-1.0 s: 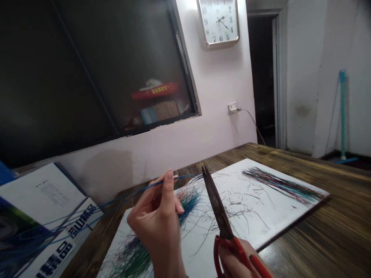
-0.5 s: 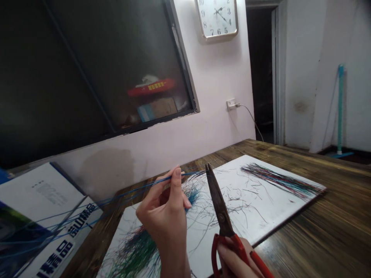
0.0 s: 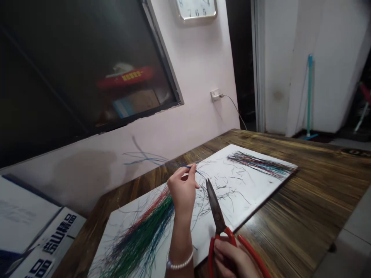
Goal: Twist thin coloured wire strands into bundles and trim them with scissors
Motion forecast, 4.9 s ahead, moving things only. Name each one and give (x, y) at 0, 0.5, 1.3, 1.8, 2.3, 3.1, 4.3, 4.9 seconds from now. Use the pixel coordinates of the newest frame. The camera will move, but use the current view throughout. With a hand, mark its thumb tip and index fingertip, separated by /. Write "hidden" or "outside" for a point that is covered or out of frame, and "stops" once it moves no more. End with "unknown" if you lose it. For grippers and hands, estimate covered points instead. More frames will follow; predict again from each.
red-handled scissors: (221, 229) (225, 225) (224, 225) (220, 232) (219, 219) (221, 215) stops
small bunch of blue wire strands: (177, 165) (189, 166) (169, 168) (152, 171) (150, 172) (153, 173) (158, 173) (157, 172)
left hand: (197, 166)/(198, 168) (206, 170)/(208, 175) (187, 164)/(186, 166) (170, 162)/(170, 164) (174, 165)/(170, 165) (172, 164)/(173, 166) (179, 164)/(179, 165) (178, 164)/(178, 167)
right hand: (214, 239)/(226, 261) (215, 233)/(228, 252) (221, 244)/(217, 253) (209, 254)/(206, 255) (210, 238)/(207, 241) (214, 229)/(213, 239) (214, 223)/(216, 237) (209, 226)/(216, 236)

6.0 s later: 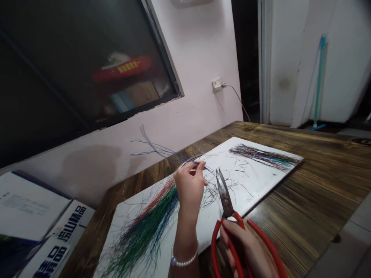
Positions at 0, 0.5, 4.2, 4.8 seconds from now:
red-handled scissors: (229, 215) (230, 222) (236, 219) (230, 221)
small bunch of blue wire strands: (181, 160) (197, 156) (178, 161) (186, 163)
left hand: (205, 162)/(207, 168) (212, 168)/(214, 176) (199, 165)/(199, 169) (204, 171)/(204, 176)
right hand: (219, 218)/(224, 245) (223, 228)/(230, 254) (228, 234)/(234, 247) (224, 230)/(236, 253)

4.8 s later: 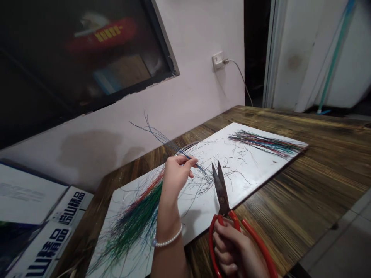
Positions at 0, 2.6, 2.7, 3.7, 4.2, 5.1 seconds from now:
red-handled scissors: (225, 212) hidden hidden (304, 144) stops
small bunch of blue wire strands: (179, 151) (134, 161) (130, 161) (126, 156) (131, 156) (119, 163)
left hand: (198, 160)/(198, 165) (140, 159)/(153, 163) (139, 159)/(151, 163) (146, 148)/(155, 153) (148, 148)/(156, 154) (145, 153)/(151, 160)

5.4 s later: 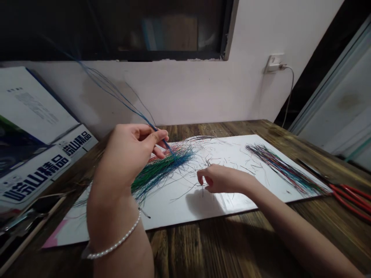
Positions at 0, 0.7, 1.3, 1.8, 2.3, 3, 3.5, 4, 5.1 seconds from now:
small bunch of blue wire strands: (142, 116) (153, 117) (160, 119) (168, 115) (211, 118) (247, 129) (265, 123) (278, 114) (336, 118)
left hand: (171, 134)/(171, 142) (178, 140)/(173, 154) (182, 138)/(180, 156) (182, 129)/(183, 151) (213, 141)/(205, 164) (224, 148)/(225, 158) (232, 144)/(243, 131) (238, 145)/(253, 124) (252, 138)/(261, 141)
right hand: (211, 186)/(203, 185) (209, 190)/(205, 190) (208, 192)/(205, 191) (222, 160)/(223, 161) (235, 163)/(242, 162) (230, 141)/(226, 142) (246, 131)/(243, 138) (247, 133)/(250, 141) (250, 142)/(259, 130)

